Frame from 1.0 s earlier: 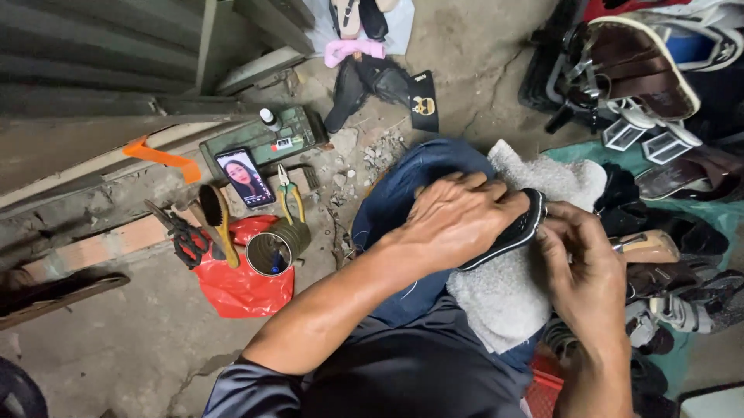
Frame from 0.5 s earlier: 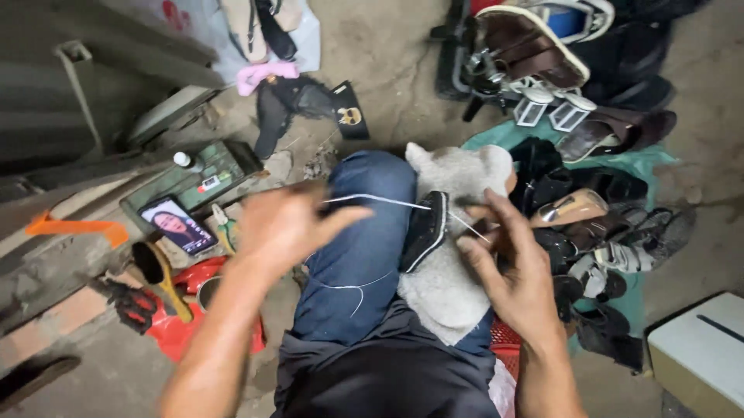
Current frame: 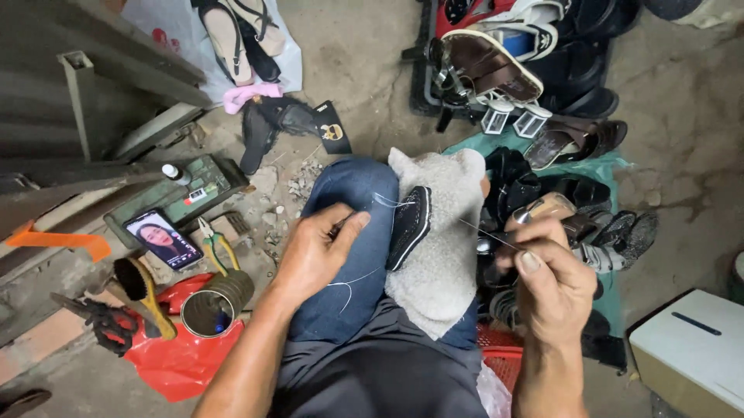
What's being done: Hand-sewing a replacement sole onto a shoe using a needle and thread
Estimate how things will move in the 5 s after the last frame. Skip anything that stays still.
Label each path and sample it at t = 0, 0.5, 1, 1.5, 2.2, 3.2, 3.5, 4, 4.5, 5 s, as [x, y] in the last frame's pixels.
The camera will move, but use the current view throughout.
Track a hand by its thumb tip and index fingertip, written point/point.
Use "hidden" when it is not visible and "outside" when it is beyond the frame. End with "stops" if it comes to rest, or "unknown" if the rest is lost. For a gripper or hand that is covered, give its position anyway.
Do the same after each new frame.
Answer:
black shoe piece with white stitching: [408, 226] [415, 223] [434, 212] [433, 221] [426, 221] [423, 223] [422, 230] [444, 234] stops
needle with white thread: [389, 204] [412, 198] [440, 223] [443, 204] [431, 203] [301, 242] [361, 225] [449, 269] [458, 271] [375, 240]
left hand: [367, 217]/[356, 239] [404, 205]/[409, 172] [434, 244]/[426, 260] [434, 203]/[437, 201] [420, 210]/[409, 217] [181, 283]/[159, 324] [257, 252]/[254, 249] [453, 255]/[463, 253] [462, 252]/[475, 241] [450, 245]/[464, 234]
right hand: [521, 256]/[503, 262] [420, 231]/[442, 203] [451, 226]/[459, 241] [453, 228]/[465, 242] [456, 225]/[467, 240] [452, 227]/[473, 245] [452, 238]/[471, 258] [505, 250]/[504, 271] [476, 266]/[490, 218] [463, 248]/[485, 279]

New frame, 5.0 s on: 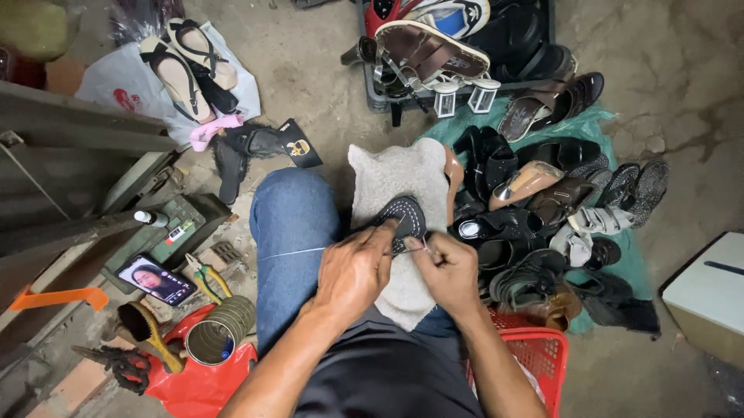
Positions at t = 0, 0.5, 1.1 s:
needle with white thread: [314, 250] [331, 232] [334, 232]
left hand: [385, 241]/[400, 227] [380, 253]/[399, 230] [375, 255]/[398, 223]
right hand: [409, 241]/[437, 268] [416, 233]/[428, 242] [414, 234]/[429, 247]

